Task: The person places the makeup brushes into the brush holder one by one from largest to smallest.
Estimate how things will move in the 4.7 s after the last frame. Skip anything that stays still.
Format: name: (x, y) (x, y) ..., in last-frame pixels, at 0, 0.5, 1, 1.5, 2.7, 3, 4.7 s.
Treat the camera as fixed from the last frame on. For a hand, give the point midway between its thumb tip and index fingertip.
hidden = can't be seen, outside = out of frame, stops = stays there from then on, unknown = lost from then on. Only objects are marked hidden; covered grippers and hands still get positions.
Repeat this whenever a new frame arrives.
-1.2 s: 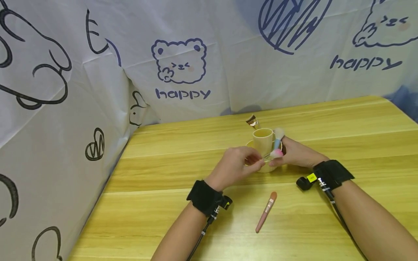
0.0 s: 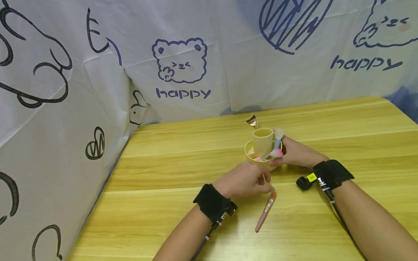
small pink makeup brush with orange bristles: (266, 212) (266, 212) (265, 211) (263, 210) (265, 199) (265, 199) (257, 172)
left hand: (266, 184) (266, 193) (264, 199) (263, 204) (260, 199) (259, 197) (255, 174)

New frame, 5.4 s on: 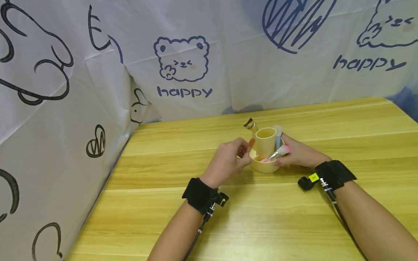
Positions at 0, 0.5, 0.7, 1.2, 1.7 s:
left hand: (245, 152) (244, 143) (246, 141) (249, 146) (246, 146)

